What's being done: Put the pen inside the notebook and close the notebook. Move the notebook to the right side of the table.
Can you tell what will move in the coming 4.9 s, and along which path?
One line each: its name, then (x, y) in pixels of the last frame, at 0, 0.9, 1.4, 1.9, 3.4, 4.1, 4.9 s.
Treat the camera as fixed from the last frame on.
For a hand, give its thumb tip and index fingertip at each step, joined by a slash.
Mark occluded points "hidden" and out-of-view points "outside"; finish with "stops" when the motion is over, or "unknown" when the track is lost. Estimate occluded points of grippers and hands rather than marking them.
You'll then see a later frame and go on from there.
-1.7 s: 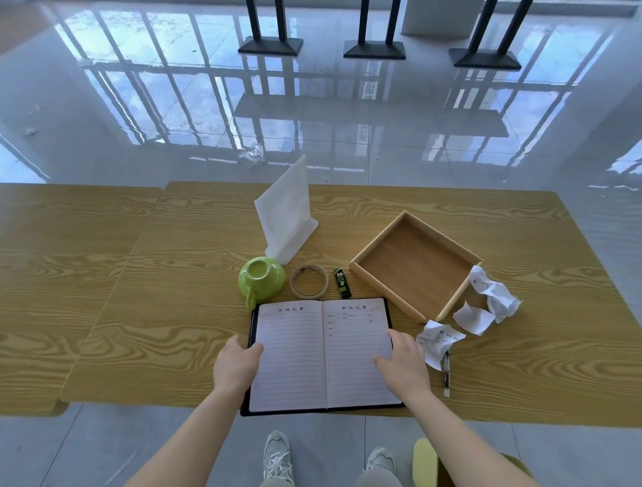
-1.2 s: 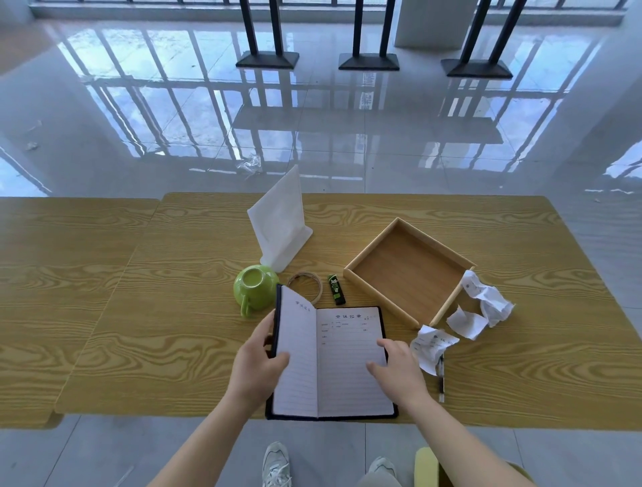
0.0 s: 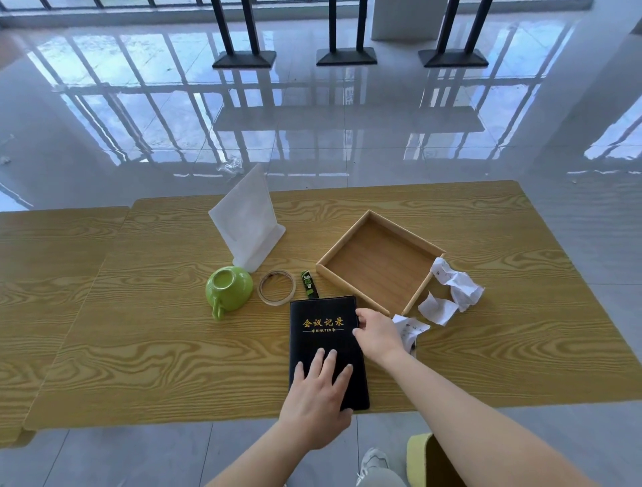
black notebook: (326, 351) (326, 349) (326, 349) (315, 354) (291, 357) (306, 351) (313, 355)
pen: (413, 349) (418, 354) (440, 346) (385, 337) hidden hidden hidden
left hand: (350, 405)/(347, 360) (373, 347)/(331, 319) (353, 364)/(334, 324) (339, 356)/(333, 328) (271, 351)/(273, 311) (333, 355)/(329, 339) (299, 362)/(276, 339)
right hand: (356, 328)/(353, 310) (421, 365)/(426, 362) (436, 371)/(439, 360) (387, 366)/(386, 356) (305, 358)/(292, 341) (356, 329)/(351, 330) (334, 344)/(344, 340)

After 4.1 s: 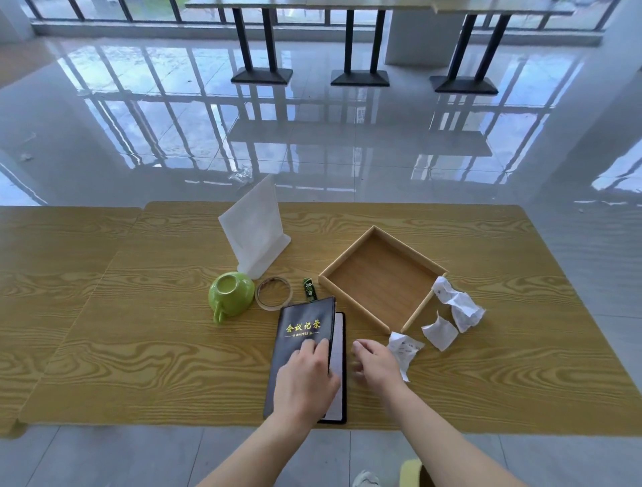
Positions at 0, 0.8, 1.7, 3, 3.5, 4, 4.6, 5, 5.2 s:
black notebook: (304, 359) (312, 366) (307, 361) (421, 289) (495, 278) (506, 280) (502, 279) (498, 268) (501, 265)
left hand: (330, 366)/(327, 350) (296, 371)/(275, 347) (291, 372)/(267, 345) (415, 291)/(397, 264) (496, 279)/(480, 255) (513, 284)/(494, 261) (518, 294)/(522, 265) (516, 282)/(523, 252) (523, 282)/(529, 253)
right hand: (355, 342)/(349, 343) (332, 356)/(342, 353) (328, 355)/(331, 348) (451, 286)/(459, 279) (533, 272)/(535, 268) (541, 265)/(540, 260) (523, 300)/(522, 268) (529, 287)/(523, 256) (535, 284)/(527, 253)

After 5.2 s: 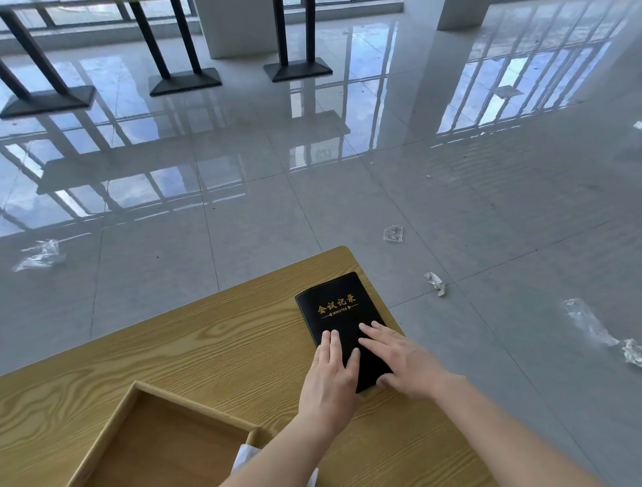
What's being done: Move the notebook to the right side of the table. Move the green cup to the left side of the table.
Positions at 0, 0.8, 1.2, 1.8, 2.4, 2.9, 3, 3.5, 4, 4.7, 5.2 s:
black notebook: (346, 331) (349, 326) (352, 322) (362, 310) (362, 310) (362, 310) (362, 310) (362, 310) hidden hidden hidden
left hand: (359, 386)/(356, 339) (372, 380)/(359, 334) (333, 382)/(320, 336) (190, 481)/(162, 415) outside outside outside outside outside outside outside
right hand: (376, 375)/(358, 331) (378, 368)/(363, 325) (358, 369)/(349, 329) (221, 450)/(213, 395) outside outside outside outside outside outside outside

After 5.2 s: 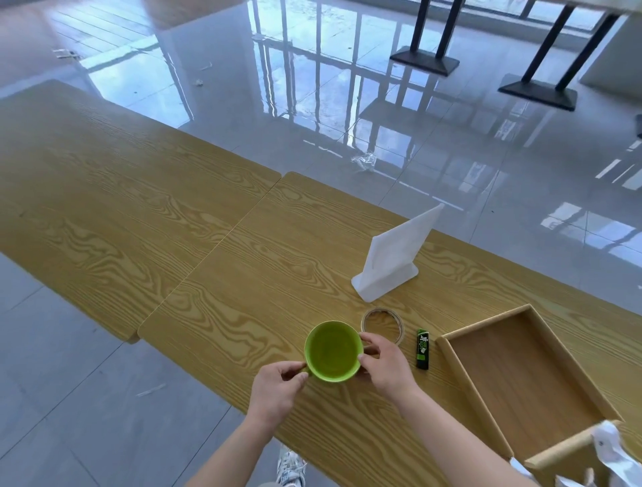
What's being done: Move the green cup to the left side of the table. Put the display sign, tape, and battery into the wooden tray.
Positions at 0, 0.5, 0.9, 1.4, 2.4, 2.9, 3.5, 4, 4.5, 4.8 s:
green cup: (334, 351) (291, 339) (243, 317) (205, 296) (196, 290) stops
left hand: (307, 376)/(308, 365) (267, 370)/(266, 358) (220, 344)/(219, 335) (182, 322)/(180, 313) (171, 316)/(169, 309) (168, 312)/(161, 297) (239, 304)/(235, 279) (318, 309)/(320, 284) (381, 271)/(364, 245) (374, 255)/(365, 266)
right hand: (360, 354)/(355, 333) (317, 337)/(310, 319) (267, 311)/(261, 296) (228, 287)/(222, 274) (218, 279)/(214, 269) (222, 279)/(225, 270) (267, 291)/(269, 280) (374, 337)/(377, 327) (463, 382)/(478, 361) (480, 386)/(468, 379)

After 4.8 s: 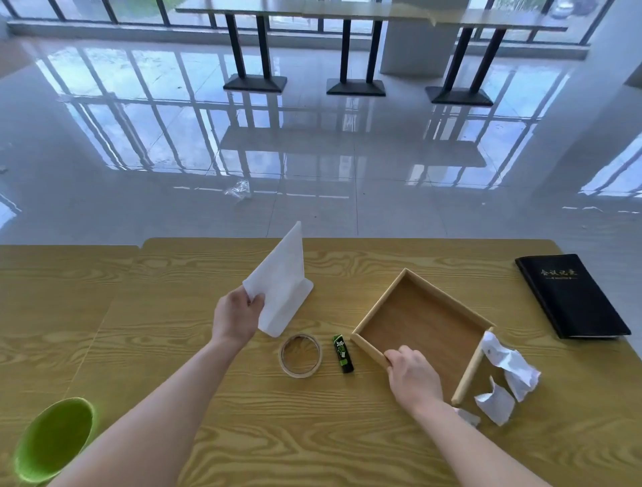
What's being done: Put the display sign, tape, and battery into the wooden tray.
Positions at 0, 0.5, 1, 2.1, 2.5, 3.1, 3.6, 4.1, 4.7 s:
white display sign: (279, 281) (246, 326) (242, 324) (166, 282) (161, 263) (149, 254) (142, 249) (134, 245) (121, 241)
tape roll: (300, 355) (300, 355) (288, 353) (212, 306) (202, 289) (189, 280) stops
black and green battery: (343, 353) (343, 353) (316, 353) (236, 303) (224, 289) (212, 279) stops
wooden tray: (423, 333) (395, 336) (367, 344) (291, 307) (284, 299) (284, 292) (288, 305) stops
left hand: (258, 295)/(254, 310) (234, 364)/(236, 338) (236, 358)/(233, 323) (150, 305)/(150, 278) (139, 281)/(143, 262) (132, 268)/(127, 247) (101, 251)/(100, 240) (86, 248)/(84, 236) (72, 243)/(69, 233)
right hand: (396, 362)/(386, 360) (361, 359)/(361, 357) (323, 350)/(323, 351) (242, 302)/(246, 304) (229, 287)/(234, 289) (215, 278)/(226, 277) (108, 192)/(136, 188) (107, 195)/(124, 194) (98, 190)/(113, 200)

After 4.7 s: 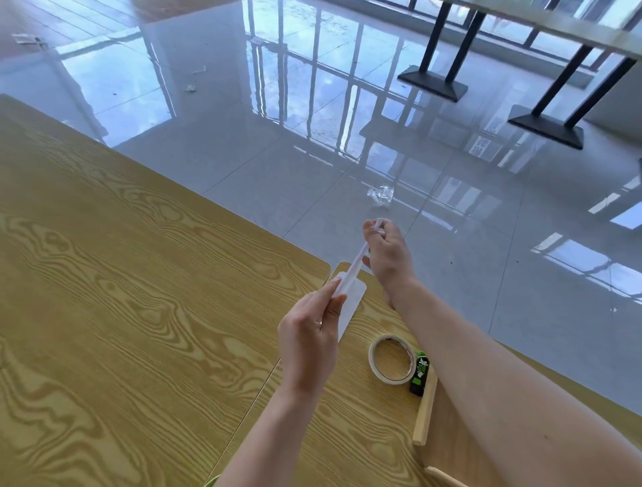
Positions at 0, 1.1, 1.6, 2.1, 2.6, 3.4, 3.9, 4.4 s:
tape roll: (392, 359) (392, 359) (392, 359) (400, 359) (391, 358) (459, 385) (488, 402) (477, 391)
black and green battery: (419, 374) (419, 374) (419, 374) (423, 368) (428, 363) (460, 384) (456, 379) (450, 367)
left hand: (340, 295)/(337, 276) (341, 294)/(337, 278) (368, 375)/(368, 358) (397, 390)/(397, 330) (404, 378)/(384, 324) (464, 406)/(450, 345) (452, 406)/(450, 360) (449, 385)/(444, 365)
right hand: (369, 220)/(368, 232) (366, 216)/(368, 222) (417, 349)/(420, 330) (410, 385)/(419, 349) (418, 373)/(425, 336) (472, 386)/(472, 377) (504, 408)/(508, 395) (471, 414)/(494, 382)

